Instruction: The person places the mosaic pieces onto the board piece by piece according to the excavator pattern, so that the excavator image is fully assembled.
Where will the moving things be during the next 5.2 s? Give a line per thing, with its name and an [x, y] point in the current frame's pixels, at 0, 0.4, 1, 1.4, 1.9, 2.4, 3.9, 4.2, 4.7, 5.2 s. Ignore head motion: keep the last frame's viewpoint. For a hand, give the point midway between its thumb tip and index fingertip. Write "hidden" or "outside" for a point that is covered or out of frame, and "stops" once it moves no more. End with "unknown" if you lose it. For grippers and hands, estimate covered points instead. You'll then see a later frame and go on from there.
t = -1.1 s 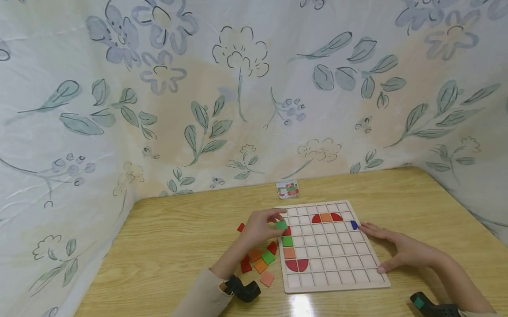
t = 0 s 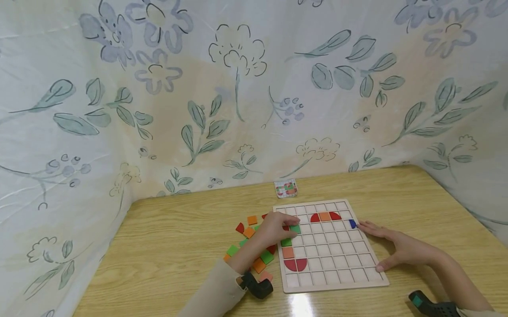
left hand: [301, 229] [301, 229] [301, 230] [302, 230] [287, 225] [247, 225] [244, 244] [248, 244] [238, 244] [230, 256]

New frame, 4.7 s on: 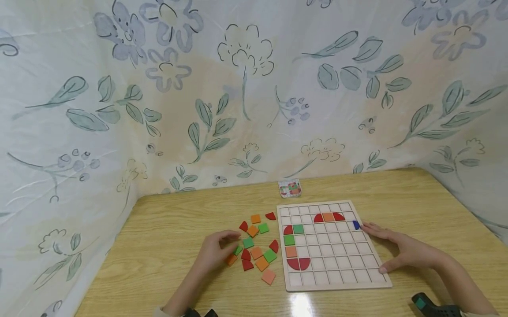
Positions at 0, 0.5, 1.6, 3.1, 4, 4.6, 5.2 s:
orange square tile: [232, 259] [229, 257] [230, 258] [296, 227] [311, 230] stops
left hand: [242, 242] [234, 254] [233, 257] [300, 229] [315, 232] [316, 232] [298, 229]

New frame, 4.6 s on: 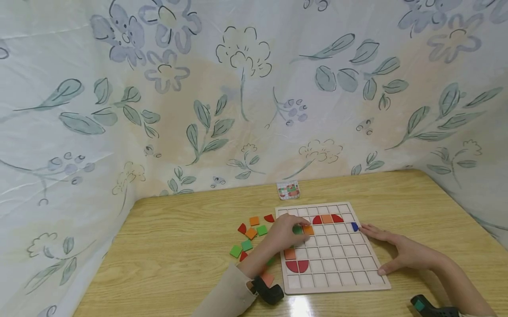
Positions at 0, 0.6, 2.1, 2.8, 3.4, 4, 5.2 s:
light green square tile: [236, 251] [236, 251] [236, 251] [235, 251] [237, 240] [261, 225] [315, 227]
left hand: [313, 232] [295, 229] [239, 251] [240, 250] [241, 241] [265, 226] [320, 229]

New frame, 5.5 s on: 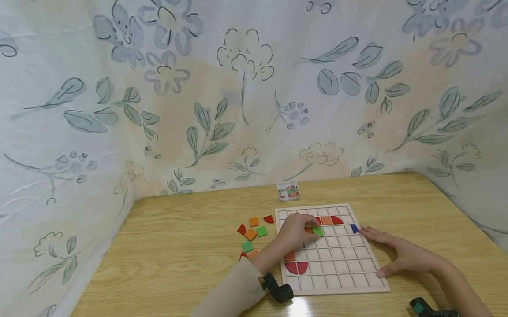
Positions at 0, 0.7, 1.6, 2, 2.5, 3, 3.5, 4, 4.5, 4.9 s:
left hand: [323, 234] [324, 232] [284, 228] [257, 231] [257, 252] [256, 260] [260, 267] [259, 262] [260, 258] [262, 257]

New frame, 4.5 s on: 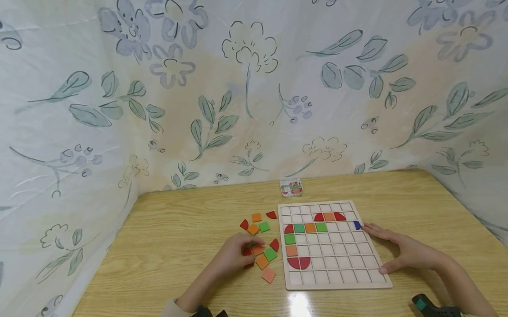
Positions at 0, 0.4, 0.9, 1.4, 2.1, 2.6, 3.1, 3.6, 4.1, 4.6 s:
light green square tile: [270, 254] [270, 254] [270, 254] [270, 249] [294, 238] [321, 237] stops
left hand: [262, 253] [264, 252] [278, 251] [277, 250] [301, 240] [328, 239] [331, 240] [331, 238] [331, 239] [305, 230]

